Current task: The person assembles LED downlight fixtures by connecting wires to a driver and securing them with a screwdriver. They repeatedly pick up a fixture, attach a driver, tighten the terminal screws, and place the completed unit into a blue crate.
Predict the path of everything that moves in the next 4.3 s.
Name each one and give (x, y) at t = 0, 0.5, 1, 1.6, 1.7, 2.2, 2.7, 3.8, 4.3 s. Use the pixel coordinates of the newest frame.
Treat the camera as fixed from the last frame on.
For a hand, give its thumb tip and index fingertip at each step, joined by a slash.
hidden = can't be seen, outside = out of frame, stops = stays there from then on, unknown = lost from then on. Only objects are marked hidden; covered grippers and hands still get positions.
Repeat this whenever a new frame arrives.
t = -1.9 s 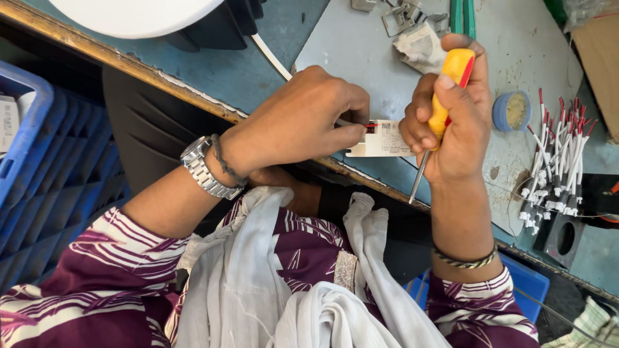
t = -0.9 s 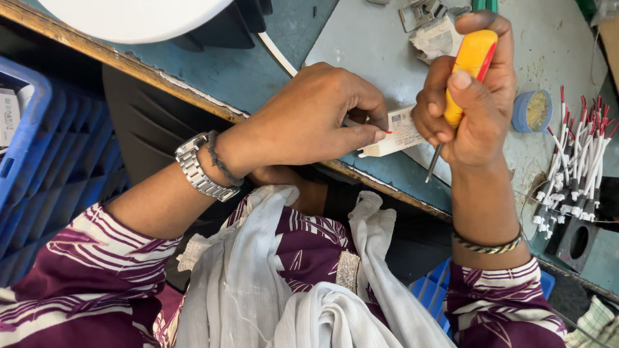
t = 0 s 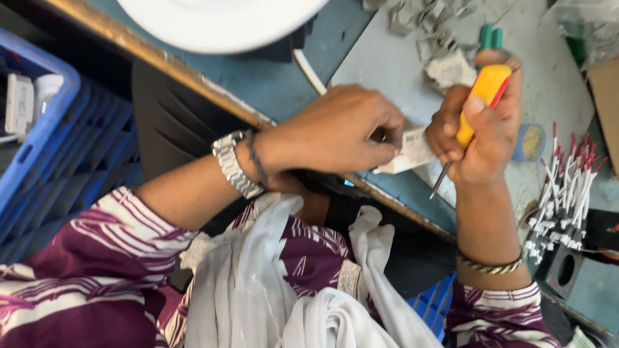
yellow and red screwdriver: (471, 121) (453, 131) (445, 132) (447, 133) (447, 133) (451, 133) (494, 239) (537, 200) (511, 174)
white LED driver box: (410, 151) (403, 152) (397, 153) (396, 154) (397, 154) (398, 155) (411, 154) stops
left hand: (387, 155)/(384, 148) (379, 164)/(367, 151) (371, 166)/(359, 154) (373, 166)/(362, 155) (372, 163)/(362, 154) (372, 161)/(362, 153) (373, 159)/(367, 150) (378, 155)/(369, 149) (378, 157)/(370, 151)
right hand: (473, 101)/(483, 68) (444, 118)/(458, 81) (434, 119)/(449, 84) (435, 123)/(451, 88) (435, 124)/(451, 90) (444, 128)/(457, 91) (521, 265)/(483, 237) (488, 198)/(591, 195) (466, 175)/(548, 169)

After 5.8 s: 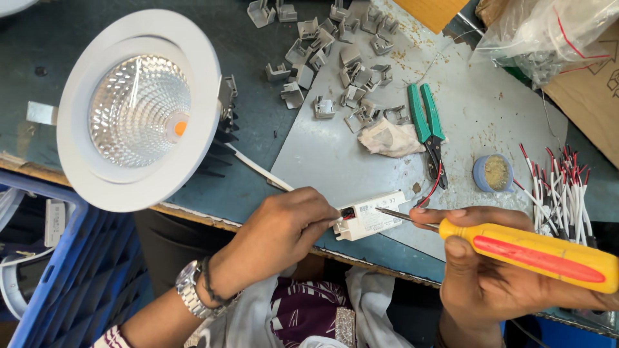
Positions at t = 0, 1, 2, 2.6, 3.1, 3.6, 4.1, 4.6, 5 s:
yellow and red screwdriver: (498, 244) (446, 91) stops
white LED driver box: (371, 216) (380, 211) (383, 206) (384, 207) (379, 208) (375, 205) (394, 203) stops
small grey plastic terminal cover: hidden (396, 108) (391, 177) (400, 197) (390, 194) (395, 193) (381, 193) (381, 196) (384, 207)
left hand: (329, 225)/(333, 216) (359, 238)/(348, 198) (356, 212)/(348, 186) (360, 199)/(351, 186) (348, 198)/(344, 190) (331, 211)/(344, 188) (333, 216)/(341, 193) (335, 218)/(339, 195) (328, 227)/(328, 214)
right hand: (446, 229)/(497, 223) (398, 118)/(398, 97) (390, 187)/(395, 159) (389, 211)/(404, 193) (386, 205)/(404, 199) (394, 208)/(405, 198) (385, 210)/(388, 199) (386, 213)/(388, 189) (386, 221)/(390, 199)

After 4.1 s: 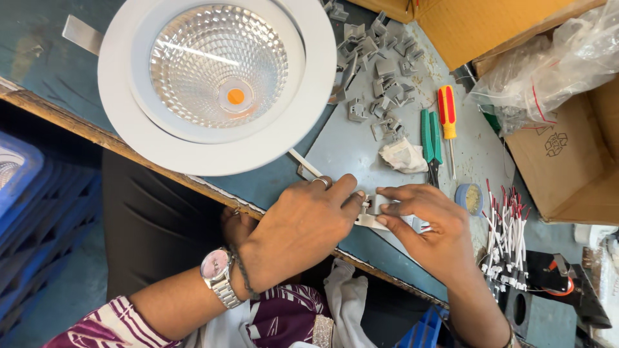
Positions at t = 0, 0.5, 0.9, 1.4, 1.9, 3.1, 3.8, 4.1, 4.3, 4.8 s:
yellow and red screwdriver: (449, 126) (449, 126) (449, 126) (449, 126) (477, 131) (493, 253) (455, 232) (431, 238) (424, 241) (452, 238)
white LED driver box: (395, 215) (401, 218) (408, 237) (383, 219) (374, 212) (370, 241) (365, 239) (363, 242) (357, 242) (356, 238)
small grey plastic terminal cover: (382, 204) (383, 211) (387, 235) (368, 213) (354, 206) (354, 221) (351, 219) (348, 220) (343, 220) (338, 218)
left hand: (336, 219)/(347, 198) (339, 221)/(346, 200) (336, 229)/(336, 216) (347, 226)/(348, 204) (358, 253)/(360, 204) (347, 258)/(355, 218) (344, 257)/(344, 218) (340, 256)/(343, 215) (342, 259)/(344, 216) (339, 259)/(350, 215)
right hand: (382, 220)/(388, 210) (384, 223)/(389, 202) (384, 230)/(390, 211) (444, 154)/(449, 147) (504, 160)/(506, 160) (582, 229)/(513, 249) (458, 203)/(420, 229) (461, 219)/(421, 242) (449, 217)/(414, 241) (477, 222)/(431, 241)

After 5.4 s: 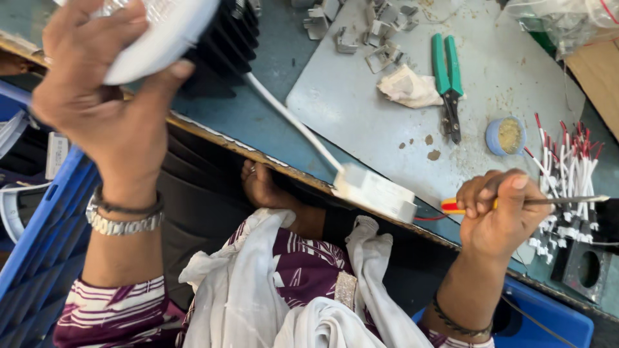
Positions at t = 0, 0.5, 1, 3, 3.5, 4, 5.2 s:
yellow and red screwdriver: (508, 203) (452, 180) (422, 163) (347, 161) (501, 148) (454, 128) (420, 128)
white round LED downlight: (160, 34) outside outside hidden hidden hidden hidden
white LED driver box: (375, 193) outside outside hidden hidden hidden hidden
left hand: (175, 68)/(129, 35) outside outside outside unknown
right hand: (510, 192)/(483, 211) (271, 126)/(261, 147) (365, 127)/(356, 120) (334, 154)/(323, 143) (483, 122)/(483, 112) (430, 122)/(429, 109) (369, 144)/(377, 122)

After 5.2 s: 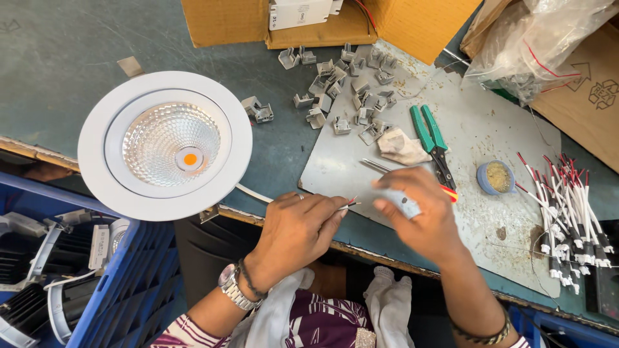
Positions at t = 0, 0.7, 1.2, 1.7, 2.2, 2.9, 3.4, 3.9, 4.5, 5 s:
white LED driver box: hidden hidden hidden outside (385, 198) (354, 206) (356, 227) (352, 230) (357, 220) (359, 218)
left hand: (341, 214)/(346, 201) (346, 225)/(345, 217) (348, 228)/(347, 217) (345, 223)/(345, 212) (336, 230)/(336, 212) (335, 222)/(337, 223) (320, 224)/(312, 220) (317, 225)/(312, 217) (314, 225)/(317, 215) (327, 223)/(321, 216)
right hand: (375, 202)/(379, 183) (400, 159)/(397, 151) unknown

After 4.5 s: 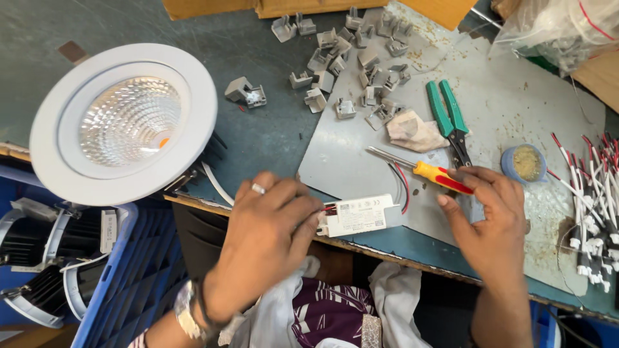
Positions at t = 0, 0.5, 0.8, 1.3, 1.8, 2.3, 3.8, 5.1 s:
yellow and red screwdriver: (427, 172) (437, 170) (462, 172) (545, 207) (534, 203) (428, 202) (402, 206) (403, 193)
white LED driver box: (360, 216) (363, 213) (364, 213) (365, 211) (365, 211) (363, 213) (361, 213) (369, 201)
left hand: (313, 220)/(315, 210) (328, 217)/(322, 209) (320, 211)/(316, 202) (325, 214)/(320, 206) (327, 211)/(323, 203) (329, 212)/(326, 202) (335, 206)/(329, 200) (347, 213)/(344, 205)
right hand: (442, 199)/(455, 176) (450, 194)/(459, 171) (480, 184)/(501, 168) (592, 209)/(599, 189) (511, 207)/(597, 193) (402, 204)/(486, 191) (378, 206)/(440, 201) (396, 213)/(373, 176)

